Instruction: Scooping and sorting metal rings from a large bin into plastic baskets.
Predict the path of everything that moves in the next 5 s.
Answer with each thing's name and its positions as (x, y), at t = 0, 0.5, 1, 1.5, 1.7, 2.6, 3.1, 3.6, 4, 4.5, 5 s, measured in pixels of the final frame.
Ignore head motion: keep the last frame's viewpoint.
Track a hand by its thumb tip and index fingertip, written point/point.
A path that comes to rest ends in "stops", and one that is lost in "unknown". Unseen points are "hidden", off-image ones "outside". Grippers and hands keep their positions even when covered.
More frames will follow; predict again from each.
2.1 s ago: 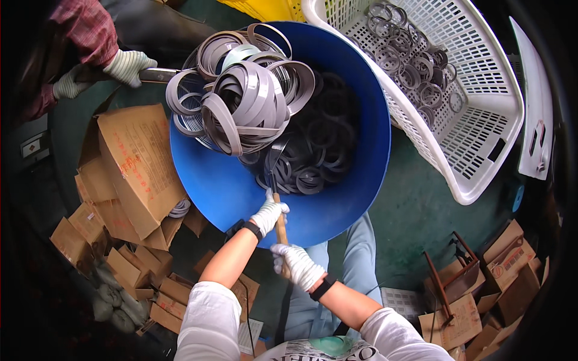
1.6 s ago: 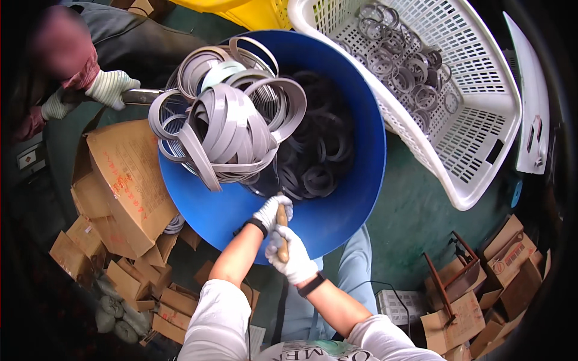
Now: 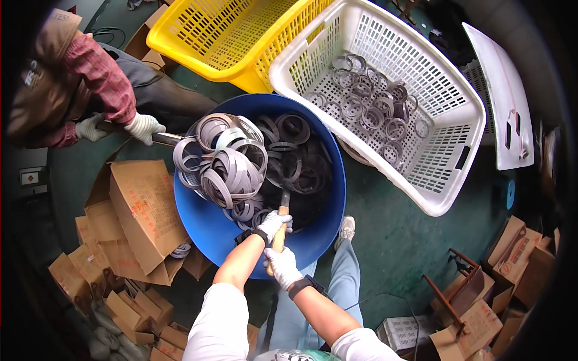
wire skimmer with wooden handle: (286, 195) (286, 204) (290, 210) (281, 217) (281, 226) (315, 251) (344, 258) (350, 249) (353, 244) stops
bunch of gray metal rings: (287, 158) (292, 160) (278, 155) (260, 161) (253, 169) (271, 202) (291, 220) (289, 212) (289, 208) (287, 217) (288, 217)
left hand: (292, 217)/(289, 217) (295, 227)/(291, 225) (302, 232)/(298, 231) (299, 238)/(294, 237) (303, 246)/(299, 246) (342, 247)/(343, 251) (364, 245)/(369, 252) (370, 229)/(375, 235) stops
right hand: (267, 250)/(270, 251) (272, 269)/(276, 269) (282, 281)/(285, 278) (281, 292)/(287, 285) (287, 303)/(294, 297) (359, 313)/(361, 282) (392, 303)/(381, 293) (409, 293)/(396, 286) (412, 288)/(399, 281) (418, 285)/(405, 282) (415, 284)/(403, 280)

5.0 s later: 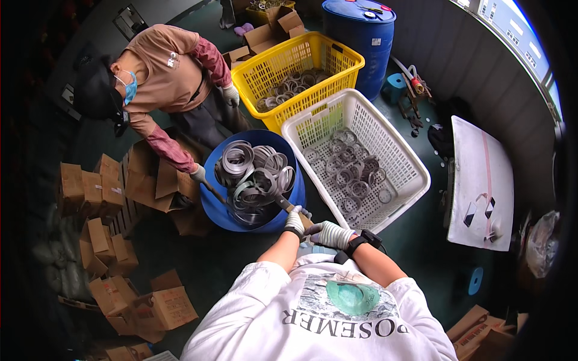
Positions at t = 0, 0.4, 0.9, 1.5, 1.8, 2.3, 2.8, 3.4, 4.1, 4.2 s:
wire skimmer with wooden handle: (281, 200) (277, 201) (277, 202) (286, 195) (305, 182) (320, 169) (323, 166) (336, 195) (248, 247) (247, 247)
bunch of gray metal rings: (255, 171) (251, 172) (251, 173) (259, 163) (288, 145) (344, 147) (357, 152) hidden hidden hidden
left hand: (300, 206)/(302, 211) (295, 205)/(297, 209) (298, 206)/(299, 211) (304, 202)/(306, 207) (320, 196)/(321, 201) (330, 188)/(330, 192) (336, 188)/(330, 186) (349, 210)/(351, 212) (276, 248)/(275, 249) (273, 248)/(273, 249)
right hand: (312, 239)/(305, 235) (306, 238)/(299, 235) (306, 239)/(300, 235) (314, 239)/(307, 233) (327, 233)/(321, 224) (344, 202)/(341, 205) (352, 212)/(342, 208) (366, 256)/(364, 237) (299, 287)/(295, 268) (296, 287)/(292, 268)

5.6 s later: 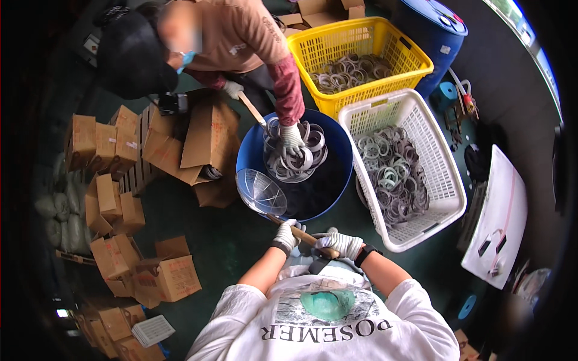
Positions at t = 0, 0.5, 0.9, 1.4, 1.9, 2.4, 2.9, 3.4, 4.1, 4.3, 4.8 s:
wire skimmer with wooden handle: (273, 218) (268, 206) (263, 188) (264, 182) (285, 190) (293, 185) (300, 178) (300, 173) (293, 170) stops
bunch of gray and pale green metal rings: hidden hidden hidden hidden hidden hidden hidden (318, 151) (306, 137) (307, 138) (304, 134)
left hand: (295, 218)/(294, 220) (287, 217)/(286, 219) (274, 201)/(272, 204) (268, 193)/(266, 196) (285, 201)/(283, 205) (293, 194)/(292, 199) (299, 188)/(297, 190) (297, 187)/(295, 189) (291, 188)/(289, 189) (291, 190)/(289, 192) (292, 193)/(289, 195)
right hand: (315, 244)/(310, 245) (294, 233)/(293, 238) (274, 203)/(270, 208) (266, 194)/(262, 194) (274, 198)/(272, 200) (276, 191)/(274, 193) (279, 188)/(278, 191) (277, 190)/(277, 193) (267, 201)/(269, 205) (265, 204)/(267, 207) (265, 212)/(268, 214)

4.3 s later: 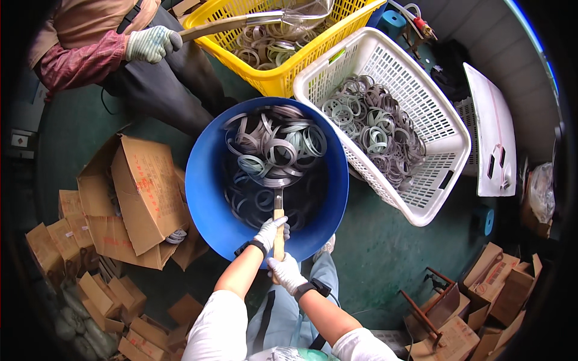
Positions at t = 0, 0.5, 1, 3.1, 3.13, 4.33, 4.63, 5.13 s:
wire skimmer with wooden handle: (279, 196) (277, 199) (275, 210) (340, 239) (341, 239) stops
bunch of gray and pale green metal rings: (275, 143) (268, 142) (264, 148) (278, 187) (279, 187) (283, 191) (282, 193) (287, 195)
left hand: (287, 218)/(285, 221) (291, 223)/(288, 226) (292, 235)/(289, 238) (356, 231)/(357, 238) (357, 231)/(358, 238) (356, 234)/(357, 241) stops
right hand: (269, 258)/(273, 259) (275, 267)/(279, 265) (276, 283)/(281, 280) (381, 286)/(377, 256) (381, 286)/(378, 256) (380, 286)/(375, 255) (383, 288)/(378, 256) (384, 290)/(379, 257)

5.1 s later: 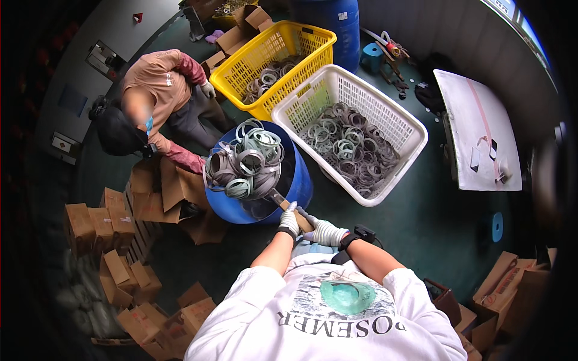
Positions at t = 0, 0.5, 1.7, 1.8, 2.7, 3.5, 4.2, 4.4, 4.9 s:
wire skimmer with wooden handle: (275, 196) (279, 185) (309, 122) (311, 128) (272, 188) (219, 217) (229, 223) (231, 222) (235, 225)
bunch of gray and pale green metal rings: (245, 162) (251, 146) (342, 123) (342, 123) hidden hidden hidden hidden hidden
left hand: (296, 202)/(297, 208) (298, 196)/(298, 201) (329, 152)/(316, 142) (333, 154)/(324, 149) (302, 192)/(300, 187) (241, 218)/(244, 217) (254, 223)/(254, 223) (257, 221)/(257, 222) (263, 222)/(268, 221)
right hand: (306, 237)/(303, 210) (306, 233)/(305, 213) (330, 168)/(325, 173) (333, 176)/(327, 177) (358, 214)/(348, 199) (261, 236)/(265, 231) (262, 242)/(268, 242) (264, 238)/(271, 241) (263, 231)/(274, 238)

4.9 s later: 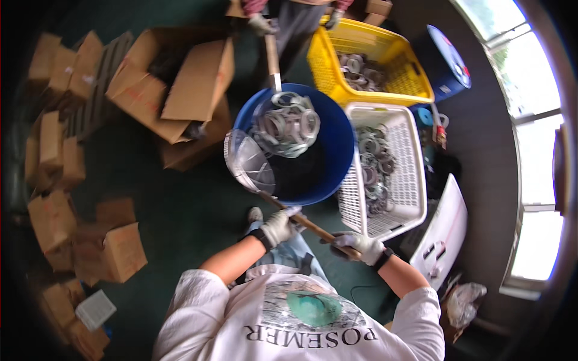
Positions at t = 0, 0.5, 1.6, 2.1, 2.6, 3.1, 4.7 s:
wire skimmer with wooden handle: (267, 197) (277, 197) (334, 138) (323, 173) (287, 175) (280, 151) (301, 156)
small bunch of gray metal rings: hidden hidden hidden hidden (264, 146) (265, 129) (293, 114)
left hand: (297, 209)/(298, 208) (297, 204)/(302, 206) (241, 278)/(242, 279) (241, 271)/(241, 270) (239, 276)/(240, 277) (240, 274)/(239, 274) (228, 265)/(226, 265)
right hand: (337, 242)/(325, 245) (319, 227)/(314, 231) (350, 150)/(352, 142) (334, 187)/(338, 187) (295, 190)/(298, 192) (288, 173)/(290, 174) (302, 203)/(303, 197)

